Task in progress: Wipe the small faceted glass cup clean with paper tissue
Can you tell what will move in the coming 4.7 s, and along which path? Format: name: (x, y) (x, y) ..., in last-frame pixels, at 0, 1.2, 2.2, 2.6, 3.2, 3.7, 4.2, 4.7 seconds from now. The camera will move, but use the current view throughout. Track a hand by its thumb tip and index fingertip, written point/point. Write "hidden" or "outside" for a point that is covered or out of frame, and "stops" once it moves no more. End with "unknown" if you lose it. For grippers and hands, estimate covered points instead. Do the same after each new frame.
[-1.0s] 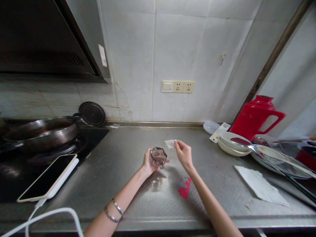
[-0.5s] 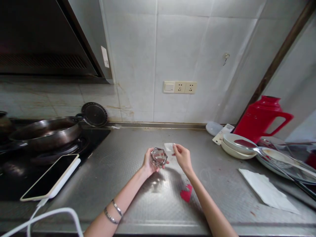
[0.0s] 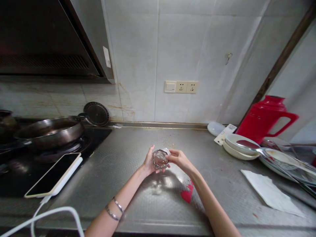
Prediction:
small faceted glass cup: (160, 159) (161, 153) (160, 153) (164, 155) (162, 154) (164, 153) (163, 153) (160, 152)
small folded white tissue: (167, 151) (166, 148) (161, 147) (172, 142) (163, 147) (169, 143) (165, 146) (162, 145)
left hand: (155, 146)/(169, 158) (168, 160)/(158, 145) (169, 159)/(164, 150) (169, 163)/(167, 154) (170, 159)/(167, 153) (170, 160)/(167, 153) (168, 157)/(166, 152) (170, 158)/(164, 152)
right hand: (165, 157)/(162, 155) (165, 152)/(163, 147) (164, 154)/(159, 149) (177, 143)/(171, 144) (167, 154)/(160, 150) (173, 144)/(167, 147) (170, 152)/(164, 149) (165, 153)/(159, 147)

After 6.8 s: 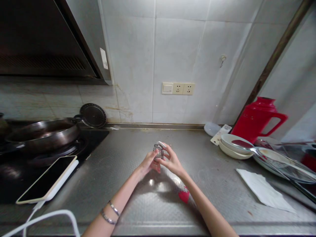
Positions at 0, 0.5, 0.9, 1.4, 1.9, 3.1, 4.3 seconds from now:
small folded white tissue: (161, 144) (163, 145) (161, 147) (153, 153) (158, 147) (156, 154) (162, 143)
left hand: (158, 149)/(165, 153) (166, 164)/(158, 144) (166, 166)/(160, 147) (161, 158)/(154, 145) (163, 164)/(159, 148) (161, 158)/(156, 147) (166, 160)/(159, 146)
right hand: (158, 159)/(160, 143) (161, 150)/(159, 146) (163, 147)/(159, 147) (156, 157)/(149, 155) (159, 147)/(154, 148) (156, 163)/(150, 162) (165, 144)/(161, 143)

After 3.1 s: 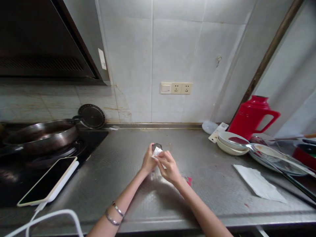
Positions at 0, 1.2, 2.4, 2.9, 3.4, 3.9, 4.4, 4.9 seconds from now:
small folded white tissue: (157, 152) (162, 141) (166, 142) (158, 147) (164, 144) (157, 148) (162, 145) (161, 149)
left hand: (161, 156)/(156, 146) (167, 157)/(159, 145) (165, 163)/(159, 144) (163, 161)/(158, 145) (163, 163)/(159, 145) (167, 163)/(160, 146) (167, 162)/(161, 146) (166, 156)/(159, 147)
right hand: (158, 161)/(152, 159) (166, 142)/(161, 141) (168, 142)/(164, 146) (160, 149)/(155, 147) (167, 144)/(162, 145) (160, 153)/(154, 152) (165, 146)/(160, 145) (164, 150)/(158, 148)

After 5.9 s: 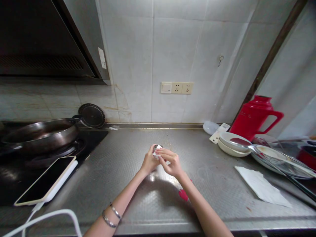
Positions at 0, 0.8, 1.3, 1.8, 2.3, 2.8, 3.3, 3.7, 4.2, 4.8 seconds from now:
small folded white tissue: (158, 149) (157, 149) (159, 148) (158, 150) (161, 147) (164, 151) (161, 142) (165, 144) (166, 147) (163, 145)
right hand: (160, 157)/(153, 156) (159, 158)/(152, 156) (162, 150)/(157, 148) (160, 158)/(154, 159) (164, 149)/(159, 147) (168, 148)/(163, 148) (159, 156)/(158, 141) (162, 148)/(161, 145) (164, 145)/(161, 148) (165, 147)/(162, 152)

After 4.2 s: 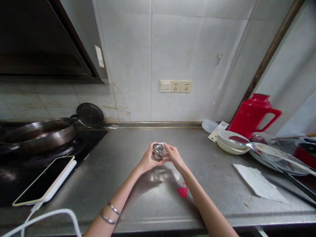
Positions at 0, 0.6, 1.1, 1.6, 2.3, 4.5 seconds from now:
small folded white tissue: (164, 146) (162, 144) (167, 143) (159, 146) (169, 139) (157, 146)
right hand: (163, 143)/(159, 147) (164, 146)/(160, 151) (169, 143)/(165, 148) (160, 148)/(158, 154) (171, 142)/(165, 142) (157, 154)/(151, 150)

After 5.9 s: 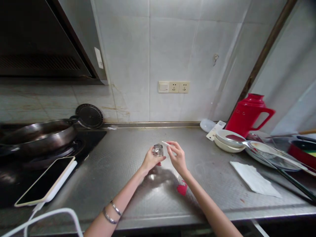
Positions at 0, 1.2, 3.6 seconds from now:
left hand: (167, 157)/(160, 149) (165, 155)/(159, 147) (163, 162)/(158, 145)
right hand: (168, 148)/(163, 147) (158, 152)/(156, 141) (162, 145)/(157, 147)

